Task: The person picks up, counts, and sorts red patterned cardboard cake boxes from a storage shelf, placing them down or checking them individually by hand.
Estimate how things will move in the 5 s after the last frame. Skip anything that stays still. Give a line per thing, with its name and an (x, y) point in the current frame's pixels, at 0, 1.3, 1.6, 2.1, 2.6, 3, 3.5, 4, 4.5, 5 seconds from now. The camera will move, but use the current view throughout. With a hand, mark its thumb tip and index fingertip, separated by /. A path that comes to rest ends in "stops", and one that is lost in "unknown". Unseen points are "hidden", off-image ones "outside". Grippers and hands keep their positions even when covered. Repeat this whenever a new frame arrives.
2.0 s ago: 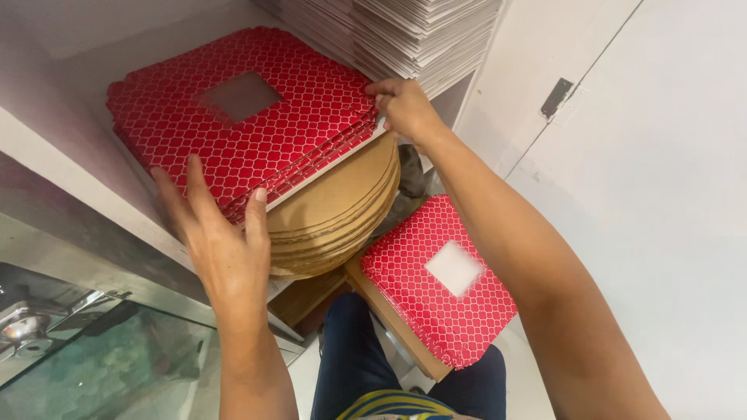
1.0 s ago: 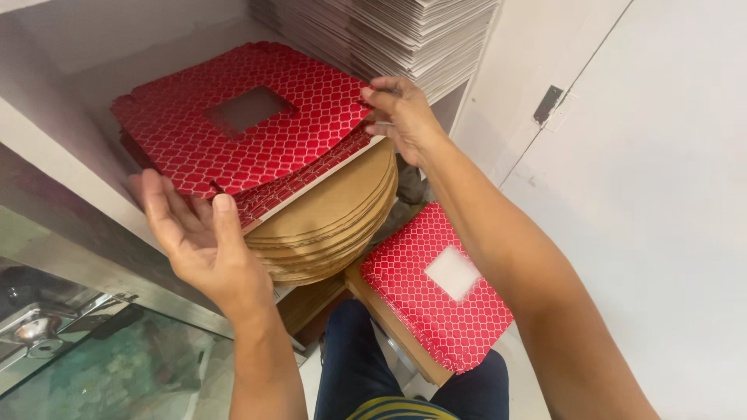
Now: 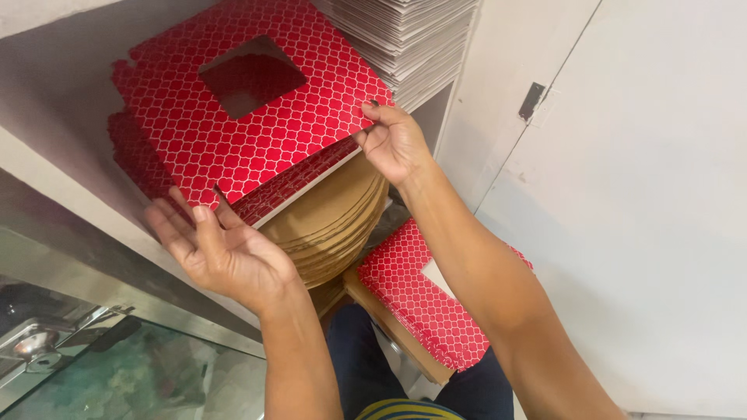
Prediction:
red patterned windowed cake box sheet: (252, 77) (332, 134) (403, 170) (495, 236) (467, 257) (456, 267) (455, 265) (446, 270) stops
left hand: (202, 215)/(150, 217) (299, 267)/(280, 255) (346, 261)/(325, 242) (426, 279)/(418, 258) (414, 285)/(403, 271) (407, 285)/(394, 275) (402, 278)/(371, 260) (403, 292)/(399, 268) (256, 213)/(220, 186) (248, 203)/(193, 180)
right hand: (364, 119)/(378, 112) (439, 222)/(443, 188) (472, 270)/(472, 243) (485, 333)/(494, 334) (471, 339)/(483, 346) (467, 338)/(473, 338) (451, 356)/(430, 353) (432, 233)/(417, 225) (370, 130)/(357, 116) (372, 119)/(353, 114)

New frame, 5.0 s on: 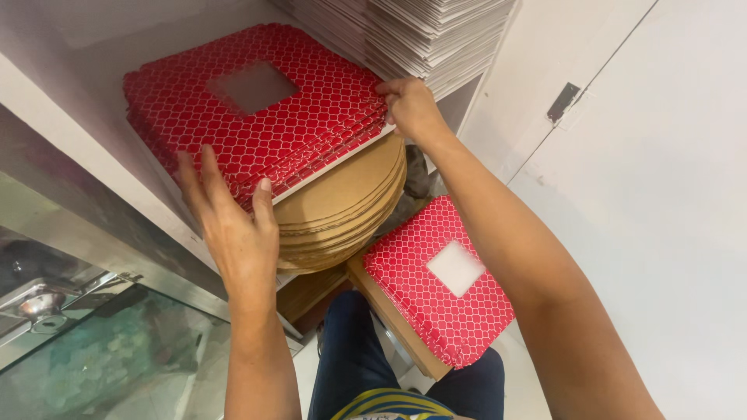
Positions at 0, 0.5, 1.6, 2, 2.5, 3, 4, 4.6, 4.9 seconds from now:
red patterned windowed cake box sheet: (253, 87) (253, 87) (253, 78) (270, 66) (315, 72) (411, 128) (519, 239) (475, 258) (469, 262)
left hand: (264, 182)/(208, 153) (263, 179)/(204, 149) (251, 187)/(183, 165) (282, 254)/(239, 246) (264, 206)/(276, 170) (363, 235)/(347, 211) (447, 265)/(446, 247) (410, 277)/(402, 266) (412, 278)/(408, 268)
right hand: (398, 105)/(377, 97) (392, 106)/(377, 98) (360, 87)/(368, 76) (385, 95)/(405, 94) (437, 150)/(435, 123) (497, 254)/(499, 197) (502, 346)/(508, 327) (471, 340)/(482, 338) (465, 342)/(476, 343)

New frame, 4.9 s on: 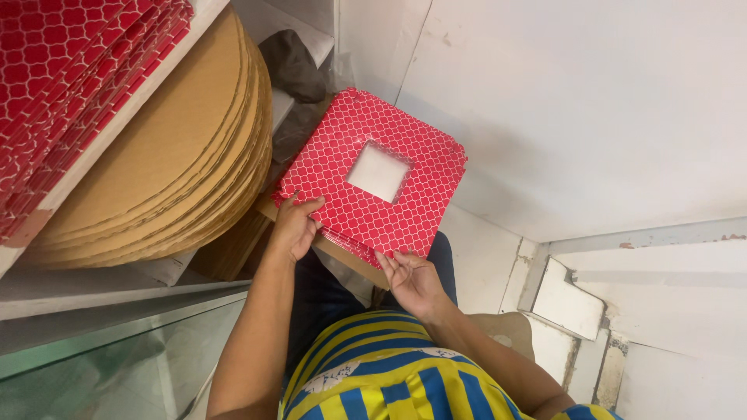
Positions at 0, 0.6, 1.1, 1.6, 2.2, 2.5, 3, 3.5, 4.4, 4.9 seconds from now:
red patterned windowed cake box sheet: (379, 171) (377, 173) (363, 190) stops
left hand: (326, 206)/(320, 193) (323, 205)/(307, 201) (299, 215)/(287, 211) (215, 226)/(203, 188) outside outside outside outside outside outside
right hand: (396, 259)/(406, 257) (394, 261)/(381, 256) (377, 258)/(356, 244) (293, 112)/(267, 85) outside outside outside outside outside outside

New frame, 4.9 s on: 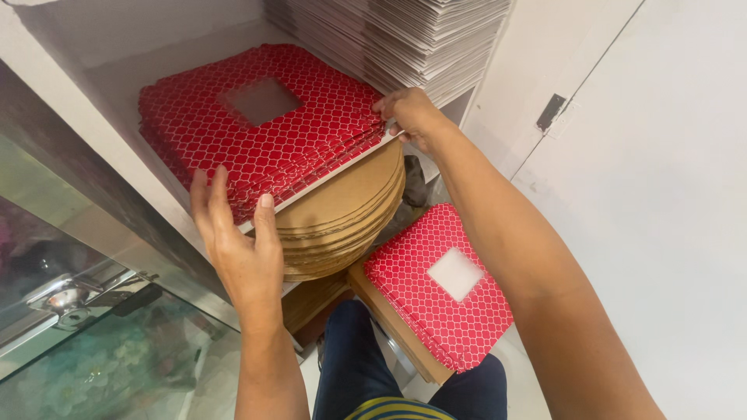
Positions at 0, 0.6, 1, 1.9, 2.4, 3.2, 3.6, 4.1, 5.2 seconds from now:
red patterned windowed cake box sheet: (261, 102) (261, 102) (245, 85) (249, 79) (286, 87) (452, 154) (524, 213) (492, 259) (465, 268)
left hand: (269, 202)/(224, 173) (270, 197)/(221, 167) (272, 195)/(225, 169) (276, 180)/(273, 158) (270, 199)/(253, 188) (395, 255)/(375, 229) (448, 270)/(439, 247) (445, 281)/(423, 269) (413, 264)/(385, 253)
right hand: (384, 122)/(376, 114) (383, 118)/(376, 109) (372, 96)/(367, 101) (352, 88)/(361, 72) (408, 122)/(407, 99) (517, 264)/(528, 227) (533, 313)/(541, 290) (494, 343)/(504, 341) (464, 340)/(448, 338)

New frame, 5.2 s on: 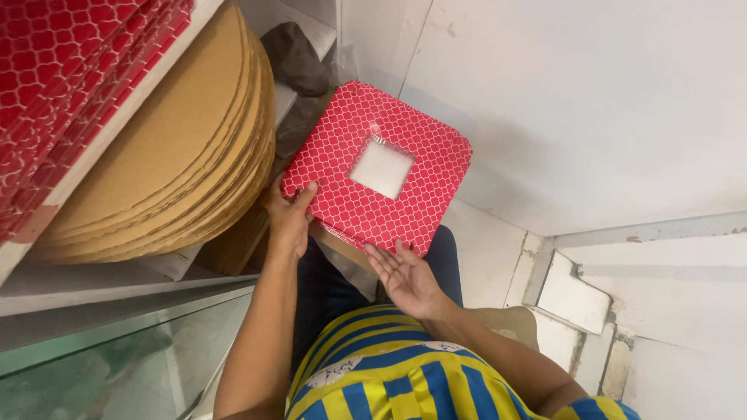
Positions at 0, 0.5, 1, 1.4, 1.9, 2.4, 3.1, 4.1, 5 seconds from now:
red patterned windowed cake box sheet: (382, 168) (367, 181) stops
left hand: (319, 184)/(285, 176) (325, 213)/(297, 183) (97, 228)/(27, 195) outside outside outside outside outside outside
right hand: (398, 247)/(382, 248) (375, 217)/(348, 215) (243, 57)/(210, 56) outside outside outside outside outside outside

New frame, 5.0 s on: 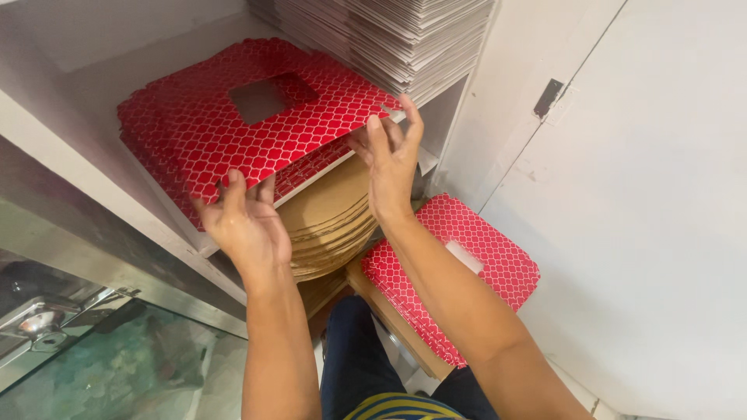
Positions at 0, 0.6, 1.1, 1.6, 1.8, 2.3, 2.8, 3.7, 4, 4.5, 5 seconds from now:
red patterned windowed cake box sheet: (273, 97) (272, 96) (365, 135) (489, 196) (516, 218) (503, 253) (469, 259) (454, 264) stops
left hand: (233, 187)/(197, 190) (261, 238)/(220, 221) (311, 260)/(287, 232) (389, 271)/(376, 247) (421, 273)/(416, 257) (423, 283)/(421, 271) (405, 276)/(396, 262) (406, 279)/(390, 252) (401, 280)/(398, 251) (279, 213)/(235, 184) (268, 210)/(213, 182)
right hand: (373, 125)/(404, 104) (381, 163)/(389, 142) (447, 226)/(449, 190) (508, 296)/(519, 272) (521, 314)/(538, 304) (510, 331)/(523, 333) (476, 328)/(479, 327) (451, 309)/(430, 299) (443, 222)/(428, 211) (392, 139)/(384, 126) (389, 125)/(383, 111)

